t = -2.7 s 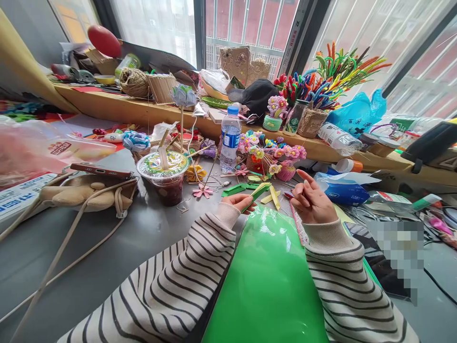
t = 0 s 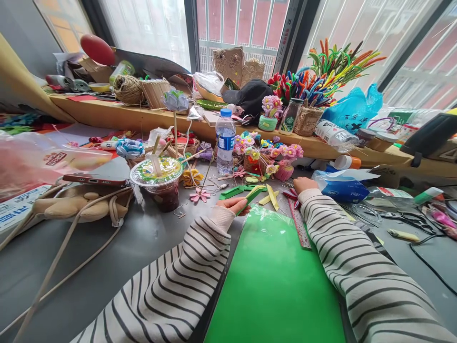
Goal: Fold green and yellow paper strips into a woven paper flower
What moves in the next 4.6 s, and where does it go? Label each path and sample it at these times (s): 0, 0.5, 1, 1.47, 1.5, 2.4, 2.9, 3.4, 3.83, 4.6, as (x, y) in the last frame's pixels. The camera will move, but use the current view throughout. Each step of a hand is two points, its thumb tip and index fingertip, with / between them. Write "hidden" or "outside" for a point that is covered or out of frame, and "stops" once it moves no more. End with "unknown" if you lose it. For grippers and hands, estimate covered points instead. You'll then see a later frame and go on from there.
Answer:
bundle of folded green and yellow paper strips: (253, 194) (253, 195) (254, 195) (262, 197) (262, 197) (243, 188) (242, 188) (242, 190) (245, 192) (255, 192)
thin metal wire: hidden hidden (292, 159) (315, 154) (315, 154) (256, 172) (257, 174) (283, 154) (249, 201) hidden
left hand: (250, 200)/(249, 200) (250, 200)/(249, 199) (251, 201)/(251, 201) (251, 209)/(256, 202) (251, 210)/(256, 203) (242, 193)/(244, 196) (239, 191)/(242, 195) (240, 193)/(242, 196) (243, 196)/(245, 197) (250, 201)/(252, 198)
right hand: (298, 183)/(294, 185) (295, 181)/(296, 182) (298, 158)/(299, 160) (313, 133)/(307, 132) (313, 133)/(306, 132) (257, 173)/(258, 175) (257, 174)/(258, 176) (278, 160)/(277, 160) (252, 198)/(254, 202) (249, 200)/(255, 202)

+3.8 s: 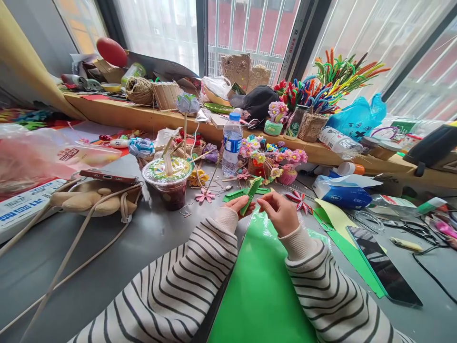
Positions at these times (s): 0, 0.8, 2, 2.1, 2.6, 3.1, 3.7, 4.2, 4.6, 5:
bundle of folded green and yellow paper strips: (251, 193) (261, 194) (271, 194) (271, 194) (266, 198) (264, 200) (262, 202) (260, 203) (271, 195) (269, 197)
left hand: (249, 198)/(251, 199) (256, 203)/(258, 200) (261, 205)/(264, 200) (261, 205)/(264, 201) (258, 195)/(261, 206) (260, 192)/(260, 207) (258, 192)/(261, 206) (258, 195)/(261, 208) (258, 206)/(256, 193) (263, 208)/(264, 196)

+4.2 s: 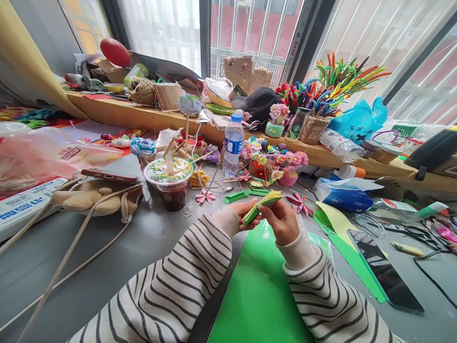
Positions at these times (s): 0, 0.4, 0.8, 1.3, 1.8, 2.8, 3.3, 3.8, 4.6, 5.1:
bundle of folded green and yellow paper strips: (261, 205) (272, 197) (270, 199) (270, 198) (269, 199) (275, 199) (275, 199) (281, 207) (279, 200) (246, 183)
left hand: (259, 197)/(263, 210) (260, 208)/(257, 195) (264, 210)/(265, 198) (266, 208)/(265, 202) (264, 208)/(263, 203) (261, 209)/(265, 203) (262, 206)/(264, 208) (263, 217)/(265, 207) (260, 212)/(265, 204) (240, 187)/(238, 193)
right hand: (260, 208)/(262, 209) (266, 202)/(267, 206) (267, 202)/(269, 204) (266, 203)/(268, 207) (265, 204)/(265, 202) (267, 206)/(268, 203) (265, 206)/(267, 203) (271, 213)/(271, 202) (267, 208)/(268, 197) (269, 212)/(271, 201)

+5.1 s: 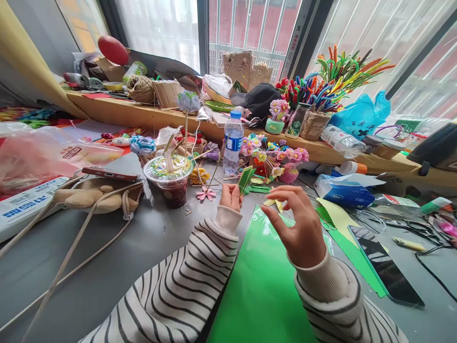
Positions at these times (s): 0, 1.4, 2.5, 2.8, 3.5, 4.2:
bundle of folded green and yellow paper strips: (245, 180) hidden (287, 205) (283, 201) (300, 216) (298, 213)
right hand: (268, 207)/(270, 197) (283, 201)/(278, 197) (276, 216)/(273, 216) (275, 210)/(271, 212) (282, 224)/(276, 206) (282, 222)/(273, 211)

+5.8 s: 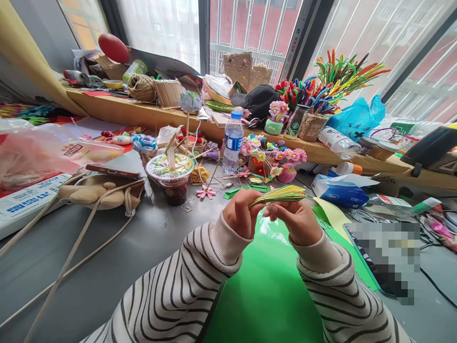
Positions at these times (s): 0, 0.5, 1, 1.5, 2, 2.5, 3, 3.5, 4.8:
bundle of folded green and yellow paper strips: (279, 195) (281, 197) (281, 199) (271, 186) (271, 188) (263, 186) (242, 179) (257, 191) (261, 215)
thin metal wire: hidden hidden hidden (253, 195) (243, 198) (236, 200) (232, 201) hidden hidden
left hand: (261, 207)/(260, 195) (262, 210)/(263, 199) (260, 210)/(260, 200) (259, 198)/(257, 194) (262, 196)/(259, 197) (256, 191)/(250, 194) (237, 186)/(235, 187) (253, 201)/(247, 204) (261, 218)/(256, 217)
right hand: (267, 208)/(266, 206) (269, 207)/(269, 214) (268, 209)/(269, 218) (266, 205)/(272, 208) (269, 198)/(269, 203) (267, 203)/(264, 200) (274, 235)/(270, 223) (262, 204)/(265, 185) (264, 215)/(261, 217)

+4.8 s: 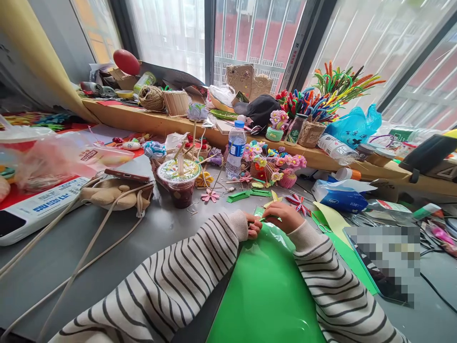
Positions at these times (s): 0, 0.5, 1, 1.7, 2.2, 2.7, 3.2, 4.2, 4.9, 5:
bundle of folded green and yellow paper strips: (263, 217) (260, 220) (266, 214) (263, 209) (260, 210) (263, 209) (260, 200) (271, 199) (263, 219) (265, 222)
thin metal wire: hidden (275, 274) (275, 274) (275, 274) (275, 274) (275, 274) (266, 263) (284, 246) hidden hidden
left hand: (263, 221)/(258, 219) (265, 216)/(262, 221) (262, 220)/(262, 220) (261, 212)/(259, 213) (262, 211)/(260, 216) (258, 211)/(256, 209) (253, 206)/(252, 203) (264, 209)/(263, 198) (272, 212)/(274, 230) (276, 214)/(277, 232)
right hand: (265, 218)/(263, 219) (264, 219)/(264, 220) (267, 215)/(265, 215) (266, 208)/(265, 209) (265, 208)/(263, 209) (266, 209)/(264, 201) (262, 237)/(263, 239) (274, 196)/(278, 201) (267, 209)/(268, 212) (267, 210)/(267, 214)

